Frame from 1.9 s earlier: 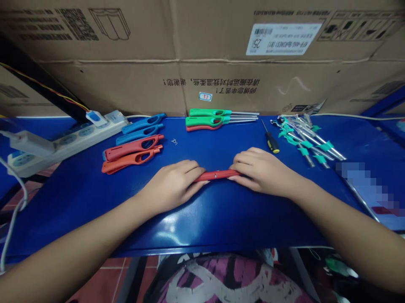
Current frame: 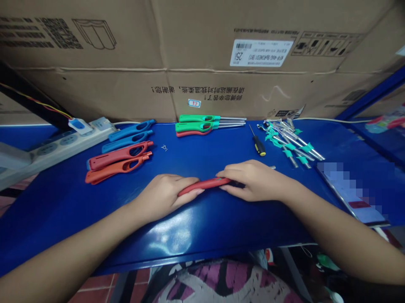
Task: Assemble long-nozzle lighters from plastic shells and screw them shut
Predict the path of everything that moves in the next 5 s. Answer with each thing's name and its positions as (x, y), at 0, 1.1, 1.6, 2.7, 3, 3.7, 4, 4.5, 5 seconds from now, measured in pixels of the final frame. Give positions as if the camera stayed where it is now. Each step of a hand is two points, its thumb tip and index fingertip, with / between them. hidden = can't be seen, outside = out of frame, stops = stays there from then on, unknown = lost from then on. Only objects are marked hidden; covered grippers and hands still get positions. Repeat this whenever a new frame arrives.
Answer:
red long-nozzle lighter: (213, 183) (209, 169) (206, 174) (204, 180) (204, 184) (211, 172) (210, 173) (211, 174) (212, 179)
black and yellow screwdriver: (258, 144) (258, 144) (258, 144) (258, 144) (258, 144) (258, 144) (258, 144) (255, 141) (253, 118)
left hand: (201, 193)/(200, 186) (191, 180)/(193, 171) (195, 185)/(197, 179) (197, 192)/(198, 189) (195, 195)/(196, 190) (195, 184)/(197, 168) (192, 181)/(196, 171) (191, 182)/(197, 170) (194, 186)/(199, 174)
right hand: (223, 188)/(217, 181) (231, 167)/(228, 167) (224, 175)/(221, 172) (225, 179)/(219, 181) (223, 180)/(218, 183) (229, 171)/(231, 167) (229, 169)/(233, 169) (244, 147)/(247, 146) (252, 127)/(252, 114)

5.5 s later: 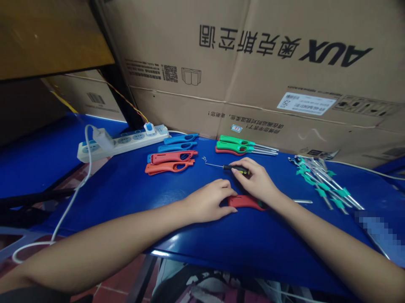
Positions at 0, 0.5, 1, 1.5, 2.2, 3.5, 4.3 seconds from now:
red long-nozzle lighter: (250, 202) (262, 205) (272, 203) (272, 201) (267, 201) (275, 202) (268, 202)
black and yellow screwdriver: (233, 168) (269, 156) (287, 177) (282, 179) (296, 184) (314, 178) (300, 180)
tiny silver screw: (206, 163) (224, 178) (250, 199) (245, 201) (251, 222) (259, 203) (254, 199)
left hand: (238, 212)/(239, 199) (240, 213)/(245, 199) (248, 212)/(250, 193) (247, 206)/(248, 206) (251, 228)/(249, 227) (247, 214)/(248, 205) (242, 215)/(248, 194)
right hand: (234, 170)/(230, 166) (278, 154)/(276, 156) (292, 153)/(285, 167) (282, 158)/(280, 171) (279, 187)/(281, 166) (274, 185)/(300, 158) (264, 190)/(283, 162)

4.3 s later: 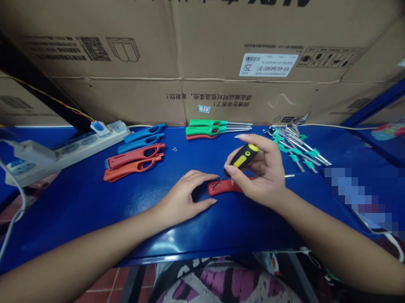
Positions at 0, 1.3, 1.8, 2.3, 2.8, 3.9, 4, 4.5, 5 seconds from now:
black and yellow screwdriver: (238, 162) (219, 163) (231, 163) (228, 159) (233, 162) (234, 162) (237, 165) (230, 160) (235, 166)
left hand: (216, 201)/(219, 179) (213, 196)/(218, 187) (221, 195)/(224, 184) (221, 196)/(226, 186) stops
right hand: (225, 174)/(239, 139) (217, 167)/(201, 143) (233, 158)/(218, 132) (225, 166)/(215, 143) (235, 162)/(220, 140) (233, 163)/(221, 144) (231, 163)/(222, 144) (235, 159)/(220, 144) (235, 167)/(221, 150)

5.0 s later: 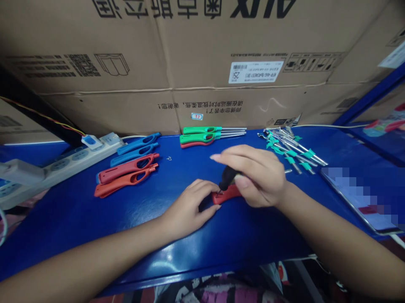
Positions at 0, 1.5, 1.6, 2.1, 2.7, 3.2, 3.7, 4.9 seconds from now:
red long-nozzle lighter: (233, 192) (227, 196) (227, 196) (236, 191) (205, 150) (204, 147) stops
black and yellow screwdriver: (228, 177) (221, 186) (220, 194) (241, 170) (273, 135) (260, 150) hidden hidden
blue lighter shell cover half: (139, 143) (139, 143) (139, 143) (139, 143) (139, 143) (139, 143) (139, 143) (146, 138)
blue lighter shell base half: (139, 146) (139, 146) (139, 146) (139, 146) (139, 146) (139, 146) (139, 146) (146, 140)
left hand: (219, 206)/(223, 196) (219, 206)/(219, 196) (219, 205)/(218, 196) (212, 205)/(219, 191) (186, 158)/(192, 153) (191, 152)/(192, 149) (200, 150)/(201, 137) (161, 135)/(158, 134)
right hand: (228, 177)/(212, 160) (228, 186)/(204, 176) (229, 188)/(203, 184) (244, 159)/(230, 148) (266, 134)/(261, 132) (258, 154)/(253, 150) (242, 152)/(239, 138) (232, 156)/(227, 140)

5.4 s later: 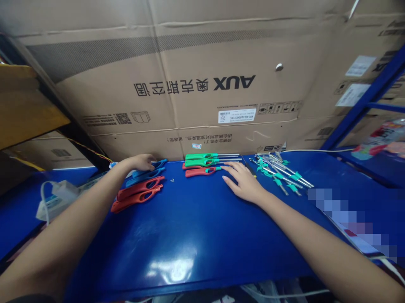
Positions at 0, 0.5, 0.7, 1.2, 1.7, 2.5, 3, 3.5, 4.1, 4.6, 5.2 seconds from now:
blue lighter shell cover half: (152, 166) (154, 158) (176, 164) (209, 194) (215, 182) (203, 183) stops
blue lighter shell base half: (152, 167) (154, 159) (176, 166) (209, 197) (208, 191) (216, 204) (215, 200) (207, 195) stops
metal nozzle with green collar and wires: hidden hidden hidden hidden hidden (273, 165) (270, 157) (232, 182) (215, 201) (212, 202) (213, 203)
left hand: (159, 162)/(158, 157) (155, 164)/(158, 158) (174, 171)/(181, 158) (202, 199)/(206, 187) (199, 196)/(200, 183) (204, 208)/(210, 197) (202, 208)/(209, 196) (198, 193)/(192, 183) (204, 204)/(207, 200) (204, 205)/(209, 202) (203, 207)/(207, 204)

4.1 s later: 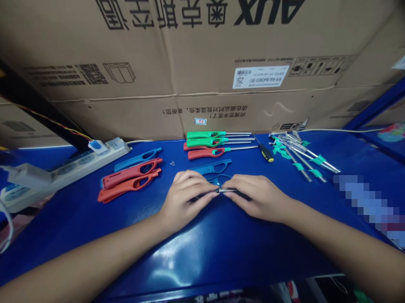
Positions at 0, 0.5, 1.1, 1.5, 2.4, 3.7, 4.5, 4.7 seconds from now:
metal nozzle with green collar and wires: (230, 191) (226, 193) (227, 194) (226, 195) (242, 182) (241, 179) (242, 182) (246, 181)
left hand: (216, 194)/(219, 190) (215, 196)/(222, 193) (215, 199)/(220, 196) (217, 199)/(221, 197) (220, 201)/(221, 180) (209, 182)/(213, 178) (212, 185)/(217, 182) (211, 185)/(217, 182)
right hand: (228, 196)/(222, 192) (229, 196)/(223, 191) (230, 197)/(223, 193) (233, 194)/(224, 192) (232, 185)/(250, 188) (244, 179)/(245, 181) (245, 183)/(247, 187) (240, 182)/(244, 184)

